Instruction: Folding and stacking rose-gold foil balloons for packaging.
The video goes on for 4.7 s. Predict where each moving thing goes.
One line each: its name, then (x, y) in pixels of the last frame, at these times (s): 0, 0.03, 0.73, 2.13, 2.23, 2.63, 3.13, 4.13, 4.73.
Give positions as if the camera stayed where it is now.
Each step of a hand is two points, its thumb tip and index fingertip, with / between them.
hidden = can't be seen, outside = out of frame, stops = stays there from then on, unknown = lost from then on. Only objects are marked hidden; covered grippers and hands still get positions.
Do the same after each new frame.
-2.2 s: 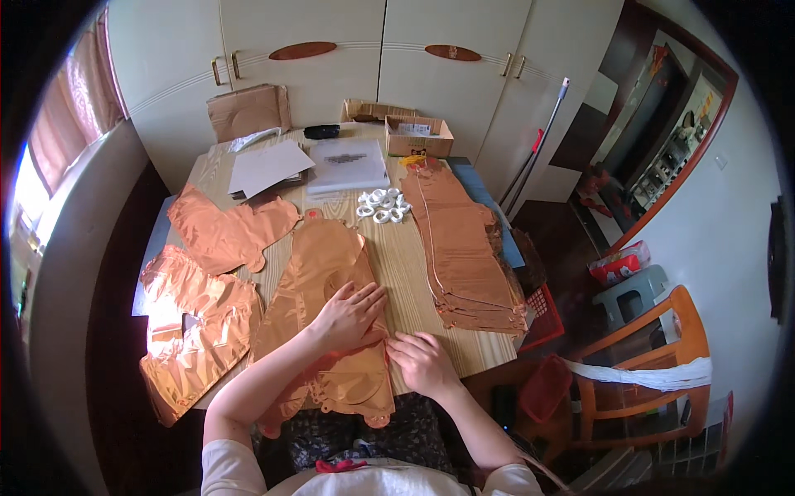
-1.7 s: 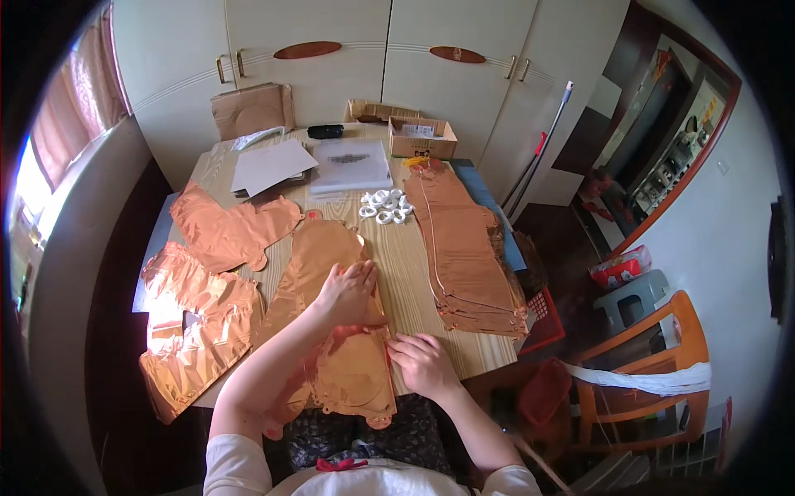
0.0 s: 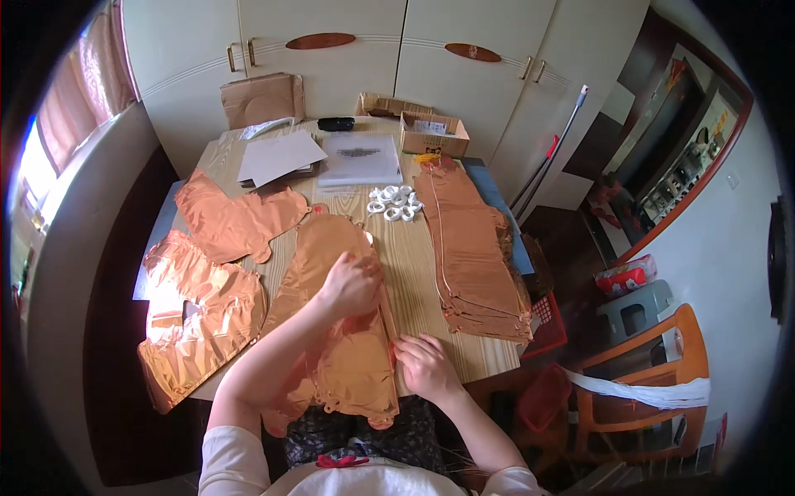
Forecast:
left hand: (376, 298)/(378, 277) (377, 294)/(376, 271) (386, 300)/(375, 249) (311, 354)/(307, 302) (316, 352)/(313, 300) (323, 351)/(318, 301) (311, 373)/(308, 336) (330, 349)/(321, 298) (329, 350)/(320, 301)
right hand: (404, 357)/(397, 351) (404, 357)/(396, 351) (409, 362)/(406, 359) (381, 304)/(383, 279) (380, 304)/(383, 278) (376, 311)/(383, 278) (370, 318)/(382, 278) (404, 412)/(403, 409) (414, 377)/(411, 347)

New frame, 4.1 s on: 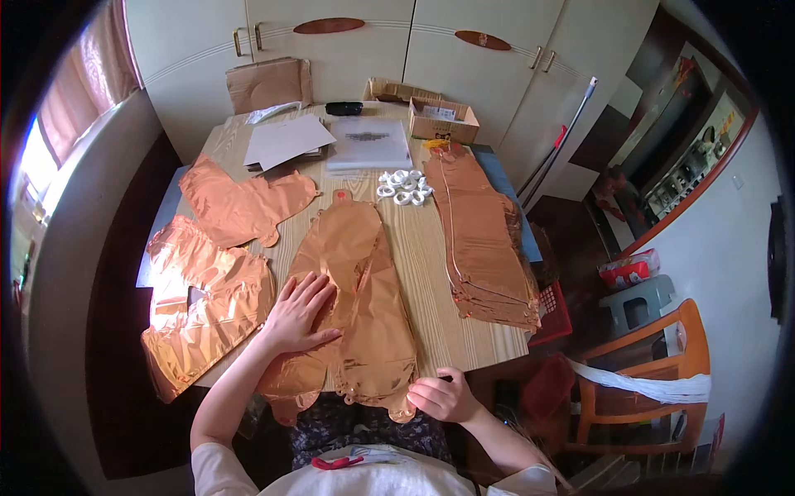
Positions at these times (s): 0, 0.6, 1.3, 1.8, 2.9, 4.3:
left hand: (338, 334)/(329, 282) (337, 335)/(328, 285) (333, 331)/(330, 283) (353, 306)/(355, 269) (262, 399)/(257, 408) (346, 329)/(328, 283)
right hand: (413, 399)/(412, 395) (424, 363)/(421, 331) (381, 319)/(384, 277) (381, 319)/(385, 277) (384, 321)/(385, 276) (387, 331)/(380, 326)

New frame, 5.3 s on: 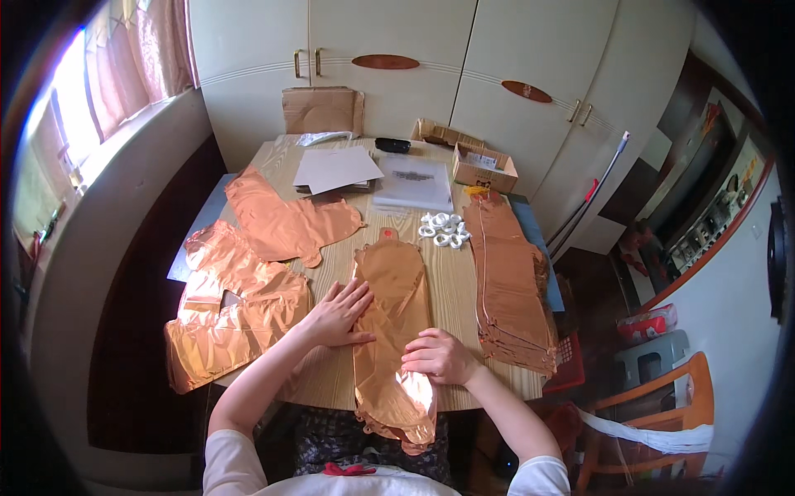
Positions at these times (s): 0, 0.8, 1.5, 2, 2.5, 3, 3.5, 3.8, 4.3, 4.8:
left hand: (372, 338)/(368, 290) (363, 328)/(360, 263) unknown
right hand: (413, 372)/(406, 367) (418, 373)/(407, 369) (380, 399)/(359, 381) (378, 405)/(356, 388) (419, 274)/(420, 264) (416, 269)/(416, 257) (412, 270)/(411, 257) (394, 295)/(392, 275) (385, 370)/(372, 350) (383, 369)/(371, 352)

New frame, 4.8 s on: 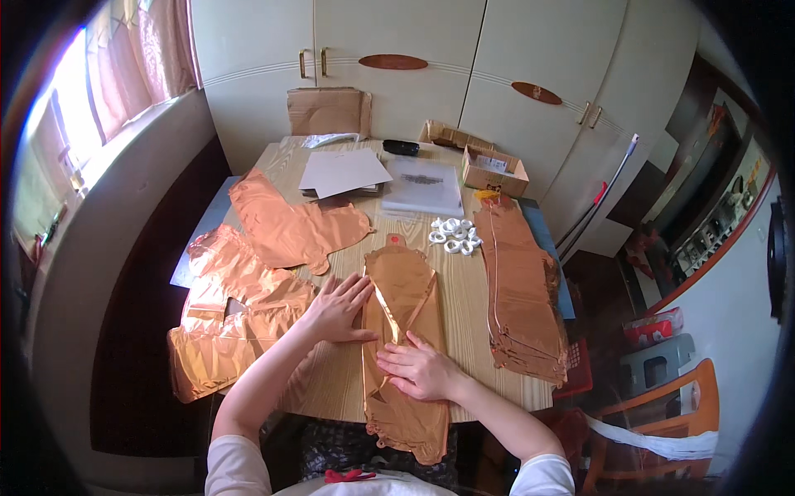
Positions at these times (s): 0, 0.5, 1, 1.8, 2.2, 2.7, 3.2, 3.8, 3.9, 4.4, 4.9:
left hand: (375, 338)/(369, 282) (371, 336)/(365, 269) (371, 337)/(366, 269) (376, 292)/(370, 255) (397, 344)/(391, 296) (401, 347)/(395, 298) (401, 347)/(408, 310) stops
right hand: (393, 379)/(380, 362) (394, 381)/(382, 363) (378, 399)/(364, 380) (385, 423)/(362, 412) (384, 418)/(362, 402) (421, 341)/(416, 326) (418, 343)/(412, 328) (422, 337)/(418, 323) (429, 333)/(425, 320) stops

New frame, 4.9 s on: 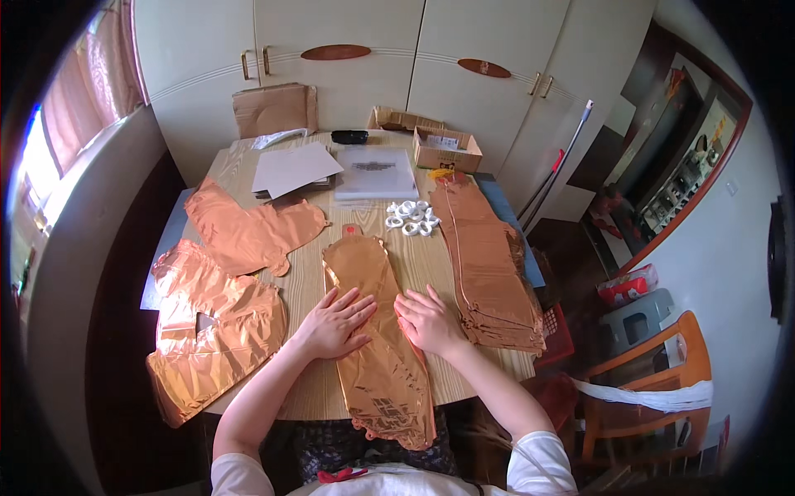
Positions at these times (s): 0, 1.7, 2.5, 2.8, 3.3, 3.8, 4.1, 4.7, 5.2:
left hand: (370, 338)/(373, 302) (392, 293)/(389, 259) (398, 310)/(390, 259) (398, 312)/(388, 259) (399, 318)/(388, 259) (395, 323)/(397, 297) (403, 327)/(397, 289) (401, 318)/(389, 260) (397, 291)/(387, 237)
right hand: (400, 318)/(397, 304) (402, 317)/(397, 308) (415, 354)/(408, 334) (418, 366)/(411, 347) (423, 378)/(412, 360) stops

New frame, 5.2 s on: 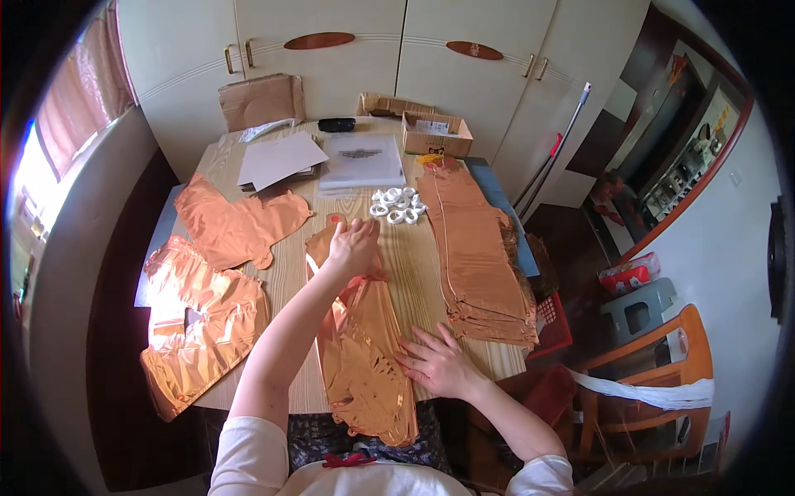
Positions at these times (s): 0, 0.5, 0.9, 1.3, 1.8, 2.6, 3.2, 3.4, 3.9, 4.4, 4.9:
rose-gold foil balloon with red valve mark: (359, 325) (360, 321) (357, 324) (344, 317) (344, 324) (344, 324) (344, 324) (348, 348) (351, 358) (360, 376) (362, 373)
white backing card with hang slot: (286, 157) (286, 157) (286, 157) (286, 157) (286, 157) (343, 246) (346, 294) (347, 294) (345, 305) (348, 323) (348, 321)
left hand: (383, 282)/(372, 226) (377, 259)/(366, 201) (359, 237)/(345, 210) (290, 267)/(284, 251) (278, 221)/(274, 206) (291, 275)/(298, 258) (307, 344)/(313, 330) (307, 334)/(317, 317) (312, 357)/(320, 334) (320, 379)/(326, 352) (325, 382)/(332, 354)
right hand: (408, 373)/(399, 354) (408, 375)/(398, 358) (407, 371)/(396, 352) (397, 357)/(389, 336) (400, 358)/(392, 337) (421, 340)/(418, 318) (404, 425)/(378, 381) (398, 404)/(370, 382) (390, 410)/(373, 399) (403, 431)/(380, 413) (417, 412)/(393, 351)

